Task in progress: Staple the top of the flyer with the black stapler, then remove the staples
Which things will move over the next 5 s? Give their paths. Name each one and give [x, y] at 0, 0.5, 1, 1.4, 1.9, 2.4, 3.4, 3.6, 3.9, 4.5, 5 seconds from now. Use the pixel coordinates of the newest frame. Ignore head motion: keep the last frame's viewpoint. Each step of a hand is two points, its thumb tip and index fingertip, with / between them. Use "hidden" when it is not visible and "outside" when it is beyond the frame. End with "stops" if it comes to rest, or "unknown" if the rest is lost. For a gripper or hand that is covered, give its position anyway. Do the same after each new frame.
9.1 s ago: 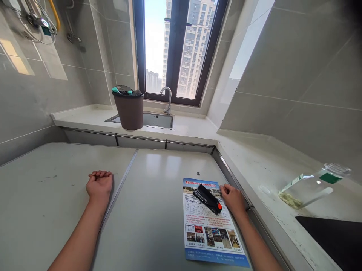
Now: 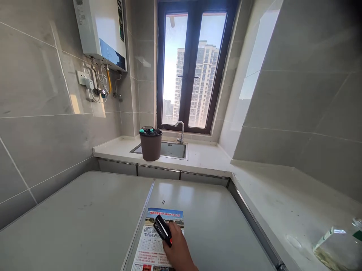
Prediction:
black stapler: [163, 230] [174, 233] [185, 235] [186, 234] [189, 232] [190, 230] [192, 226] [188, 224] [188, 224] [192, 227] [191, 228]

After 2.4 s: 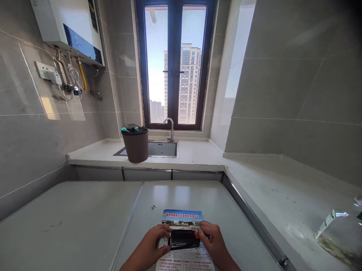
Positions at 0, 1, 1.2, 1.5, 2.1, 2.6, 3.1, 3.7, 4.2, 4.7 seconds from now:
black stapler: [184, 239] [185, 233] [181, 232] [181, 232] [185, 235] stops
left hand: [168, 249]/[170, 240] [161, 219]/[165, 214] [161, 216]/[169, 222] [163, 221]/[169, 219] [162, 221]/[162, 231] [176, 253]/[175, 263] [182, 261]/[181, 269] [156, 216]/[158, 223] [160, 219]/[161, 227] [155, 220]/[152, 229]
right hand: [198, 227]/[204, 243] [190, 239]/[184, 229] [193, 237]/[181, 232] [191, 240]/[179, 236] [186, 243]/[186, 231] [182, 261]/[173, 246] [182, 254]/[176, 256] [218, 212]/[215, 207] [210, 204]/[210, 203] [192, 225]/[191, 221]

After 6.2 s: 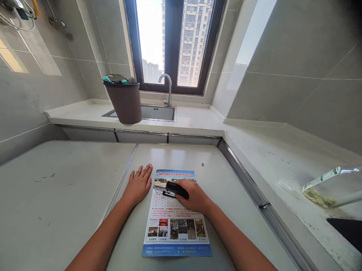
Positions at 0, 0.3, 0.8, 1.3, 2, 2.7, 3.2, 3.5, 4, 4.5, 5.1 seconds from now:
black stapler: [176, 190] [176, 190] [176, 191] [176, 190] [176, 189] [176, 190] [184, 189] [177, 200] [195, 175] [200, 172] [194, 185]
blue and white printed flyer: [176, 211] [176, 211] [176, 211] [176, 211] [176, 211] [176, 211] [176, 211] [176, 211] [176, 211] [171, 215] [160, 208]
small strip of staples: hidden hidden hidden [151, 174] [161, 184] hidden hidden hidden hidden hidden hidden
left hand: [149, 178]/[153, 167] [149, 178]/[153, 167] [147, 175]/[151, 170] [150, 173]/[150, 173] [160, 187]/[162, 184] [161, 190]/[165, 187] [160, 192]/[160, 189] [171, 207]/[169, 196] [165, 186]/[167, 177] [152, 182]/[161, 182] [146, 175]/[153, 172]
right hand: [178, 195]/[173, 184] [177, 195]/[173, 184] [178, 195]/[173, 184] [176, 196]/[173, 184] [176, 195]/[173, 184] [176, 195]/[174, 185] [182, 193]/[180, 184] [174, 205]/[173, 196] [192, 174]/[195, 170] [199, 171]/[201, 167] [195, 174]/[195, 183]

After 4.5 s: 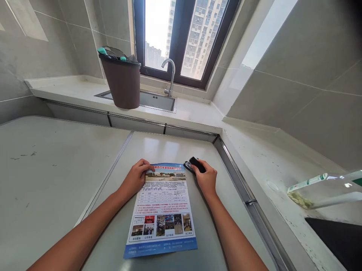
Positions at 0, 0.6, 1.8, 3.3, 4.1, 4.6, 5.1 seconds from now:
black stapler: [195, 166] [187, 178] [182, 180] [196, 172] [160, 181] [194, 186] [197, 188]
blue and white printed flyer: [163, 205] [154, 198] [154, 198] [161, 199] [158, 201] [195, 201] [197, 200]
left hand: [145, 171]/[154, 172] [139, 164]/[147, 162] [140, 164]/[148, 162] [142, 167]/[151, 165] [142, 162]/[145, 158] [136, 170]/[137, 171] [139, 190]/[135, 189]
right hand: [193, 164]/[195, 161] [190, 167]/[189, 176] [182, 172]/[185, 184] [194, 174]/[198, 174] [160, 185]/[164, 185] [193, 189]/[193, 186] [214, 163]/[219, 175]

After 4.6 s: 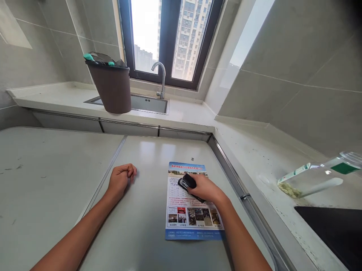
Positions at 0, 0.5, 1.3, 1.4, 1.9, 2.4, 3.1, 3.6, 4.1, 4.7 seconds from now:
black stapler: [190, 186] [193, 187] [193, 187] [193, 187] [193, 187] [189, 188] [133, 184] stops
blue and white printed flyer: [192, 200] [194, 200] [194, 200] [194, 200] [194, 200] [189, 201] [127, 201] stops
left hand: [131, 175]/[131, 175] [134, 194]/[129, 194] [135, 194]/[132, 192] [135, 194]/[132, 192] [135, 192]/[133, 191] [111, 182]/[103, 183] [95, 178]/[91, 185] [100, 175]/[93, 182] stops
right hand: [189, 189]/[188, 186] [207, 161]/[213, 173] [196, 166]/[205, 176] [196, 166]/[206, 175] [192, 166]/[195, 170] [184, 167]/[185, 159] [143, 159]/[146, 160] [199, 165]/[200, 171] stops

